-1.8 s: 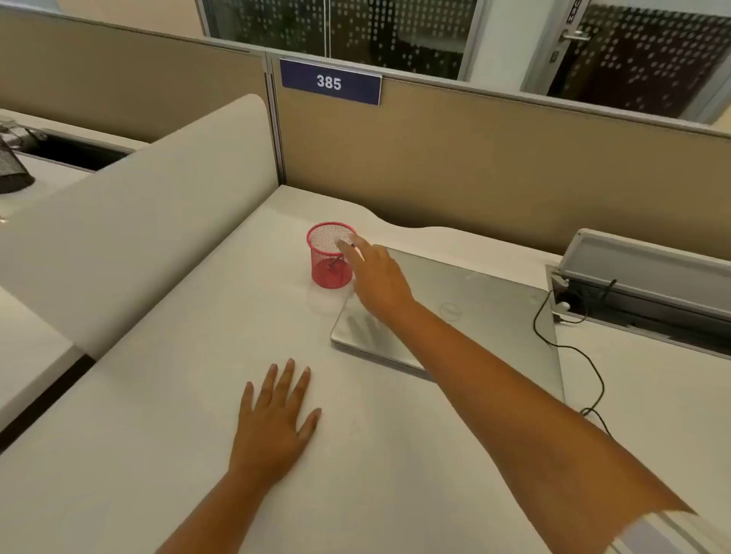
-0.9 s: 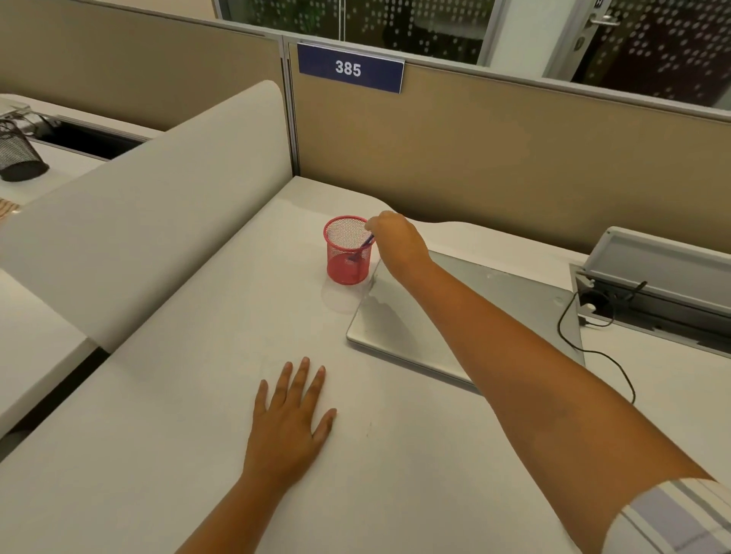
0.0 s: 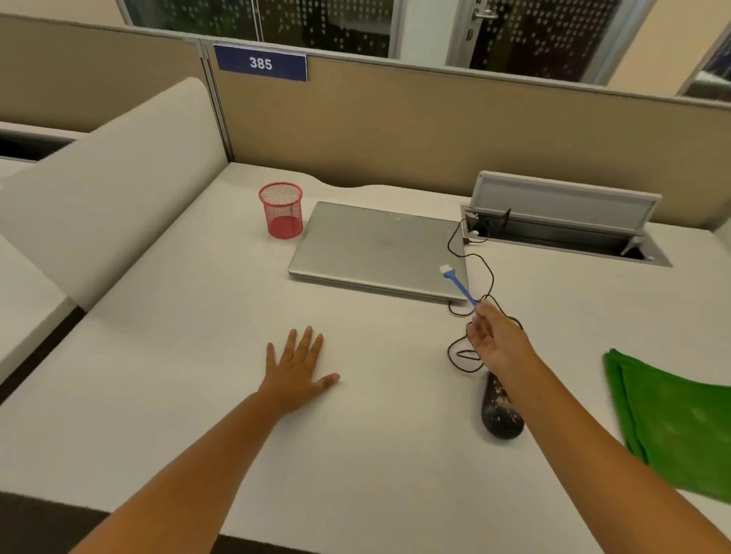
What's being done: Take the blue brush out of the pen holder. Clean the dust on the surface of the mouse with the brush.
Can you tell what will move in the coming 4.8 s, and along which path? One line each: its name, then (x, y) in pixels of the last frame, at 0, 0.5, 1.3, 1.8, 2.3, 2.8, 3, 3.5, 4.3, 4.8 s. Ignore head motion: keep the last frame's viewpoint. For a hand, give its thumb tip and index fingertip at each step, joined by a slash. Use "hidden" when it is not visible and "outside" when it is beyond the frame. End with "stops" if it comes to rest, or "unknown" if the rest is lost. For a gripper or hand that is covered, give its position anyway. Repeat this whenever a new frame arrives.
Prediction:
small blue brush: (464, 290) (570, 367) (587, 430) (579, 428) (578, 430) (585, 430) (581, 442) (608, 479) outside outside
black wired mouse: (501, 409) (501, 409) (501, 409) (501, 409) (508, 405) (510, 414) (492, 433) (501, 486) outside outside
left hand: (337, 373)/(317, 330) (387, 441)/(361, 370) (495, 469)/(490, 374) (512, 455)/(498, 357) (527, 457)/(500, 359) (527, 473)/(511, 367) (503, 489)/(492, 382) outside/(504, 429) outside outside
right hand: (475, 303)/(473, 304) (579, 381)/(577, 386) (611, 442)/(610, 448) (642, 443)/(604, 445) (630, 442)/(602, 442) (626, 441)/(610, 442) (612, 467)/(605, 456) (624, 497)/(627, 492) outside outside

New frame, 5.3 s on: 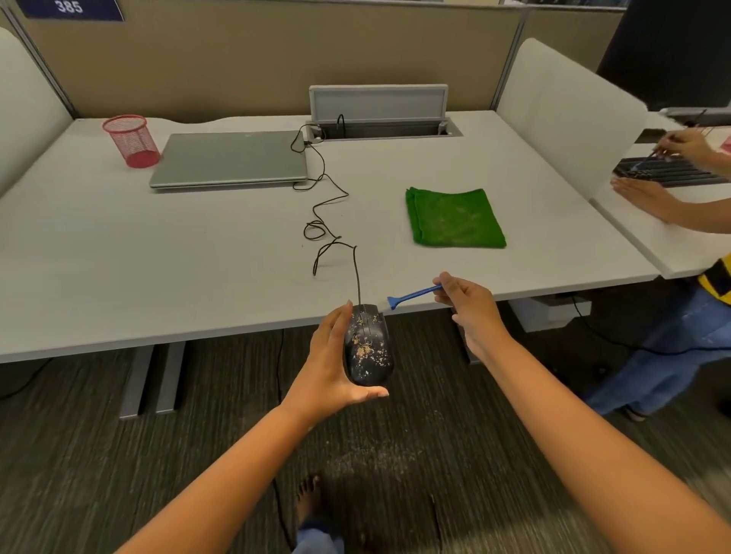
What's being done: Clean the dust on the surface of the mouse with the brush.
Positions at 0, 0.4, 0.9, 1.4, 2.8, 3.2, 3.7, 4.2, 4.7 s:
small blue brush: (416, 295) (410, 292) (414, 291) (416, 297) (431, 305) (423, 307) (413, 308) (411, 292) (385, 288)
black wired mouse: (368, 345) (378, 341) (380, 341) (379, 338) (376, 341) (376, 340) (376, 341) (378, 346) (383, 345)
left hand: (391, 393)/(354, 300) (399, 390)/(366, 294) (400, 389)/(369, 293) (400, 386)/(366, 292) (397, 390)/(363, 296) (397, 389)/(363, 294) (399, 388)/(361, 296) (398, 397)/(365, 299) (405, 397)/(372, 296)
right hand: (442, 273)/(430, 281) (436, 268)/(423, 277) (439, 267)/(428, 275) (443, 275)/(432, 284) (459, 288)/(447, 296) (451, 285)/(437, 291) (439, 277)/(427, 283) (435, 259)/(423, 267) (383, 258)/(388, 273)

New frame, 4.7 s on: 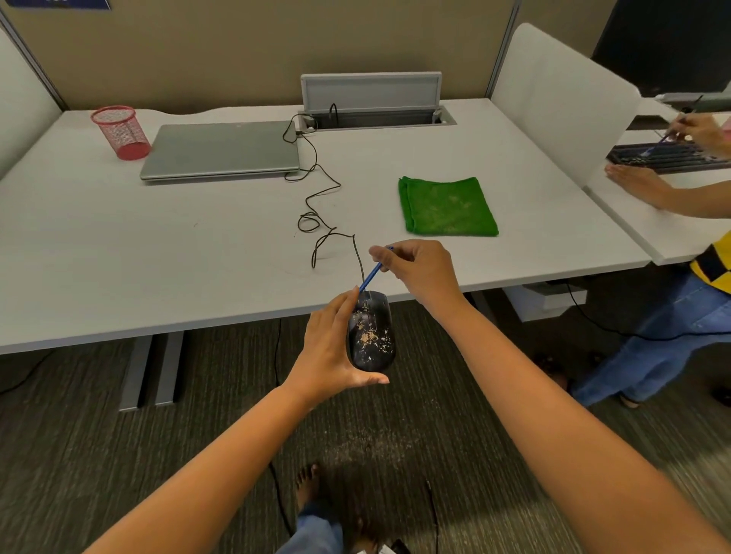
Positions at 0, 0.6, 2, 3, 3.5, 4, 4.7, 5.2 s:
small blue brush: (372, 274) (390, 264) (401, 273) (398, 272) (392, 283) (394, 289) (398, 299) (388, 303)
left hand: (393, 382)/(360, 282) (393, 385)/(359, 286) (394, 391)/(364, 292) (394, 386)/(361, 289) (394, 383)/(359, 287) (389, 378)/(351, 287) (389, 376)/(347, 286) (385, 375)/(341, 287)
right hand: (370, 245)/(375, 260) (402, 230)/(403, 243) (408, 247)/(410, 254) (408, 239)/(406, 249) (394, 250)/(395, 262) (397, 255)/(398, 270) (412, 261)/(407, 275) (401, 266)/(396, 280)

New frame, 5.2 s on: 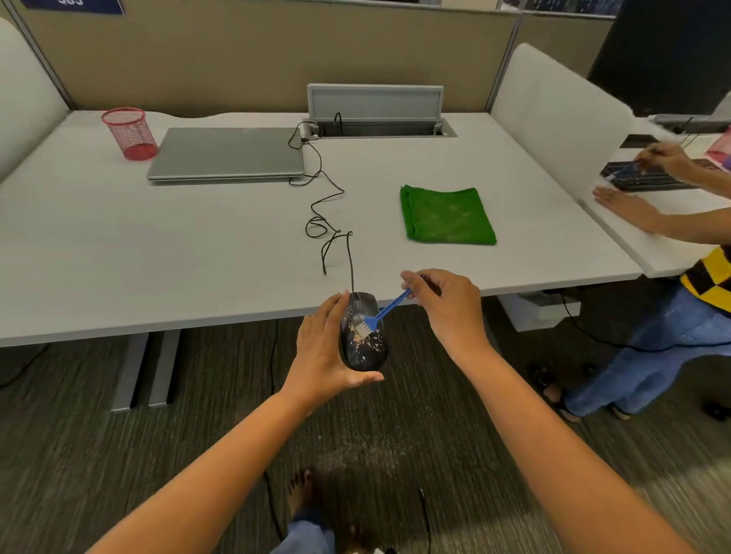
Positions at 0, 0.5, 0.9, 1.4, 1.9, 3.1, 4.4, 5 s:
small blue brush: (392, 305) (392, 300) (383, 301) (390, 304) (390, 304) (389, 295) (407, 292) (387, 283)
right hand: (405, 269)/(400, 283) (406, 268)/(403, 277) (394, 266)/(391, 277) (412, 267)/(403, 281) (406, 270)/(401, 281) (407, 263)/(401, 272) (432, 260)/(423, 272) (402, 250)/(397, 262)

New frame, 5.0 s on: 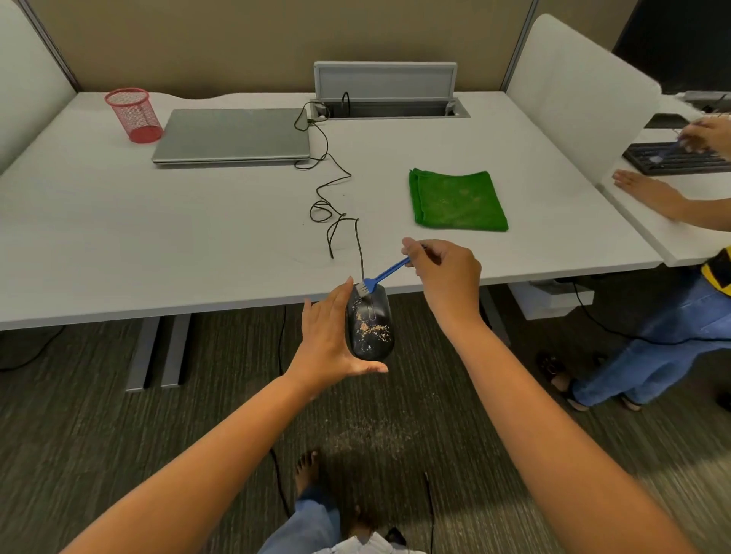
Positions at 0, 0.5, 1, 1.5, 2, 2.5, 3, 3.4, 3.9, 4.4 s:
small blue brush: (392, 270) (383, 270) (386, 262) (384, 266) (373, 277) (369, 279) (380, 296) (373, 288) (373, 279) (370, 279)
black wired mouse: (370, 322) (372, 317) (372, 312) (367, 311) (368, 316) (370, 316) (366, 312) (364, 312) (359, 313) (352, 309)
left hand: (392, 368)/(352, 276) (395, 362)/(353, 272) (394, 355)/(350, 267) (390, 353)/(348, 266) (391, 360)/(348, 271) (394, 360)/(347, 269) (390, 354)/(341, 269) (388, 353)/(341, 270) (383, 354)/(335, 271) (380, 346)/(327, 267)
right hand: (407, 236)/(403, 248) (394, 235)/(390, 250) (399, 233)/(396, 242) (395, 236)/(393, 245) (379, 244)/(379, 258) (374, 247)/(374, 259) (385, 257)/(387, 271) (378, 254)/(381, 268) (368, 256)/(377, 264) (368, 251)/(375, 258)

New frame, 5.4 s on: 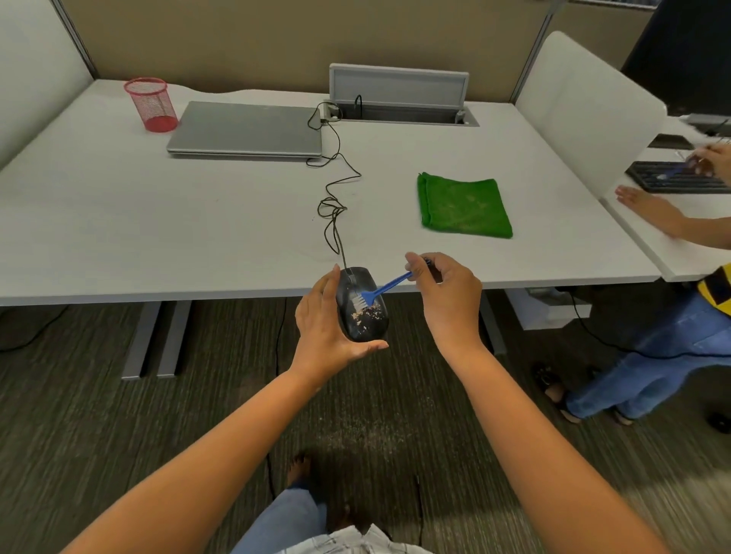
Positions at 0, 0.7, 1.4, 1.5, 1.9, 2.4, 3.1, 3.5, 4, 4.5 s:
small blue brush: (392, 283) (379, 293) (430, 278) (425, 275) (384, 293) (422, 272) (402, 281) (429, 277) (383, 274) (390, 289)
black wired mouse: (362, 305) (365, 303) (370, 300) (370, 297) (365, 290) (366, 286) (363, 283) (365, 282) (362, 289) (352, 283)
left hand: (390, 341)/(336, 264) (390, 341)/(343, 262) (393, 336)/(347, 260) (395, 335)/(347, 258) (391, 325)/(341, 252) (392, 320)/(343, 247) (389, 313)/(340, 247) (391, 314)/(343, 247) (387, 324)/(341, 252) (378, 313)/(328, 248)
right hand: (410, 253)/(406, 264) (394, 263)/(393, 273) (455, 248)/(447, 258) (452, 245)/(442, 257) (397, 266)/(396, 271) (447, 244)/(439, 250) (424, 253)/(417, 261) (456, 248)/(446, 259) (401, 247)/(395, 254) (410, 261)/(405, 269)

